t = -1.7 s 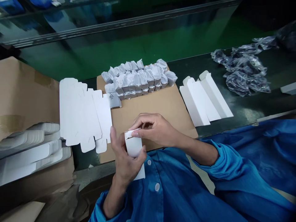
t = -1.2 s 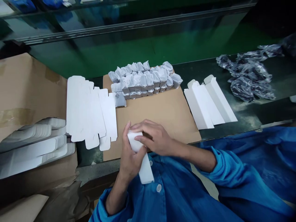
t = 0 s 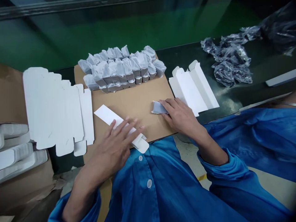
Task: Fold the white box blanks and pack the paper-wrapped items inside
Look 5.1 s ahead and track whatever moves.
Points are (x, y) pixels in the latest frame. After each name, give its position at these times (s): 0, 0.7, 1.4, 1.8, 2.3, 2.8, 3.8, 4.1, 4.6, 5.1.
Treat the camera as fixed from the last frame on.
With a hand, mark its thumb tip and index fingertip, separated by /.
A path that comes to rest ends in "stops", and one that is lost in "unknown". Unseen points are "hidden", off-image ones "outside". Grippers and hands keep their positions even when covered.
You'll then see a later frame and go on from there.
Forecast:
white cardboard box: (120, 127) (126, 137) (163, 113) (166, 94) (189, 95) stops
white cardboard box: hidden hidden hidden (84, 116) (83, 114) (107, 131) (131, 138) (133, 135) (108, 136) (119, 147)
paper-wrapped item: (159, 108) (150, 121) hidden hidden hidden hidden hidden hidden hidden hidden
left hand: (128, 140)/(142, 126) (142, 132)/(151, 130) (125, 128)/(114, 108) (91, 126)/(79, 115) (101, 134)/(94, 124) (122, 160)/(125, 152) (107, 146)/(113, 133) (105, 136)/(107, 134) (122, 130)/(94, 113) (128, 139)/(118, 127)
right hand: (164, 112)/(160, 101) (152, 122)/(145, 116) (169, 87)/(154, 81) (163, 117)/(153, 112) (125, 133)/(118, 122) (116, 129)/(115, 110) (135, 143)/(125, 127) (138, 134)/(127, 129) (114, 151)/(108, 121) (113, 106)/(119, 116)

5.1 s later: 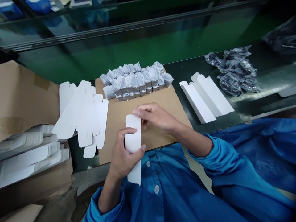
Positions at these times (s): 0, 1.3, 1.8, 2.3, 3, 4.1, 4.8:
white cardboard box: (134, 148) (122, 148) (126, 146) (126, 131) (131, 140) (133, 140) (179, 102)
paper-wrapped item: hidden hidden (140, 113) (149, 116) (167, 106) (155, 126) hidden
left hand: (140, 142)/(132, 131) (113, 125)/(108, 118) (128, 151)/(142, 142) (146, 141)/(149, 127) (144, 140)/(150, 132) (147, 140)/(154, 129) (114, 134)/(110, 124)
right hand: (133, 111)/(135, 120) (113, 89)/(106, 92) (133, 111)/(130, 110) (149, 121)/(147, 111) (169, 111)/(168, 102) (151, 128)/(145, 116) (188, 113)/(175, 103)

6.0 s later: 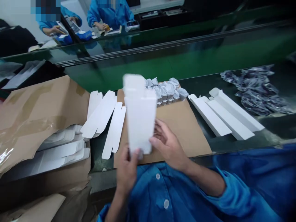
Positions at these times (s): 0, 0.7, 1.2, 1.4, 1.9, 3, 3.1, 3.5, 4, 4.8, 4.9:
white cardboard box: (140, 115) (157, 146) (140, 137) (147, 148) (151, 147) (156, 154) (156, 155) (154, 154) (151, 157) (146, 149) (147, 149)
paper-wrapped item: hidden hidden hidden hidden hidden hidden hidden hidden hidden (148, 102) (160, 114)
left hand: (137, 148)/(136, 147) (138, 146)/(138, 142) (152, 149)/(126, 130) (152, 143)/(134, 125) (159, 153)/(142, 129) (161, 151)/(155, 137) (161, 152)/(155, 136) (160, 154)/(144, 129) (157, 150)/(146, 127) (141, 155)/(157, 148) (142, 155)/(156, 148)
right hand: (152, 137)/(152, 121) (160, 152)/(152, 137) (151, 151)/(150, 129) (150, 156)/(147, 129) (151, 150)/(146, 134) (157, 136)/(156, 136) (156, 141)/(155, 136) (157, 146)/(152, 143) (155, 144)/(147, 138) (146, 109)/(143, 99) (158, 120)/(156, 109)

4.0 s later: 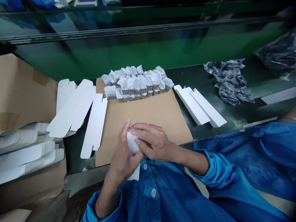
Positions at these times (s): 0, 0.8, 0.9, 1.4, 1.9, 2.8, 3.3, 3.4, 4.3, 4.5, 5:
white cardboard box: (134, 151) (131, 142) (132, 142) (126, 130) (125, 131) (128, 144) (127, 146) (127, 146) (119, 146) (119, 146) (122, 149)
paper-wrapped item: hidden (130, 91) (144, 104) (158, 104) (162, 106) (175, 130) (168, 152) (158, 144) (149, 138) (149, 136) hidden
paper-wrapped item: hidden hidden (143, 116) (143, 116) (155, 117) (153, 114) stops
paper-wrapped item: hidden hidden (135, 117) (153, 124) (152, 126) (147, 123) stops
left hand: (141, 143)/(127, 120) (125, 149)/(142, 141) (127, 149)/(141, 140) (157, 134)/(159, 120) (156, 131)/(158, 119) (147, 147)/(151, 133) (143, 151)/(155, 154) (144, 151)/(153, 154) (140, 144)/(148, 138) (140, 143)/(148, 137) (142, 145)/(149, 143)
right hand: (138, 138)/(128, 132) (128, 100)/(124, 88) (142, 111)/(140, 99) (154, 103)/(155, 100) (166, 106)/(161, 101) (176, 134)/(173, 127) (174, 153)/(163, 142) (164, 148)/(156, 139) (154, 149)/(154, 128) (154, 143)/(155, 123) (144, 142)/(143, 123)

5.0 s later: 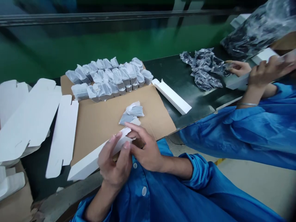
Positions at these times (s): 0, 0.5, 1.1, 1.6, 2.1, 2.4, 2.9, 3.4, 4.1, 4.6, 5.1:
white cardboard box: (99, 157) (178, 97) stops
white cardboard box: (62, 136) (62, 136) (61, 135) (118, 159) (114, 156) (120, 148) (110, 123) (99, 162) (108, 161) (112, 166) (96, 142)
left hand: (125, 146)/(127, 145) (127, 148)/(125, 134) (68, 158)/(61, 147) (83, 158)/(82, 149) (88, 167)/(94, 157) (92, 157)/(98, 150) (36, 193)/(11, 163) (112, 155)/(91, 143) (123, 152)/(86, 135) (118, 151)/(90, 133) (87, 125)/(57, 115)
right hand: (125, 143)/(123, 123) (161, 90)/(152, 83) (132, 137)/(127, 116) (130, 159)/(120, 147) (129, 155)/(117, 137) (129, 149)/(118, 135) (126, 132)/(124, 116) (104, 160)/(89, 149) (104, 146)/(96, 148) (106, 154)/(95, 143) (138, 116)/(132, 106)

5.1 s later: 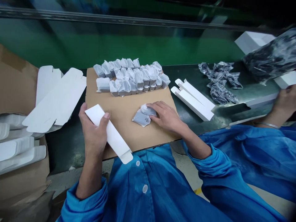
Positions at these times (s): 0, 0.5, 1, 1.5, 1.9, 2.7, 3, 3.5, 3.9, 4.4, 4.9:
white cardboard box: (109, 133) (109, 132) (103, 127) (98, 127) (97, 131) (102, 140) (100, 143) (97, 146) (93, 146) (91, 145) (88, 149)
paper-wrapped item: (148, 110) (161, 109) (180, 92) (167, 111) (167, 111) (135, 133) (136, 134) (132, 136) (128, 133) (123, 133) (120, 136)
paper-wrapped item: (142, 118) (142, 118) (144, 120) (134, 111) stops
left hand: (106, 115)/(84, 102) (115, 145)/(126, 129) (147, 122)/(140, 115) (100, 139)/(115, 128) (112, 131)/(106, 117) (123, 140)/(131, 142) (124, 142)/(130, 145) (123, 145)/(131, 147) (120, 143)/(125, 138) (119, 145)/(114, 124) (114, 138)/(114, 130)
right hand: (151, 116)/(147, 105) (163, 107)/(159, 104) (179, 95)/(177, 94) (181, 109)/(165, 106) (179, 111)/(166, 107) (138, 138)/(135, 128) (139, 139)/(134, 131) (138, 141)/(131, 133) (131, 138)/(125, 127) (127, 136)/(122, 130) (128, 141)/(123, 136)

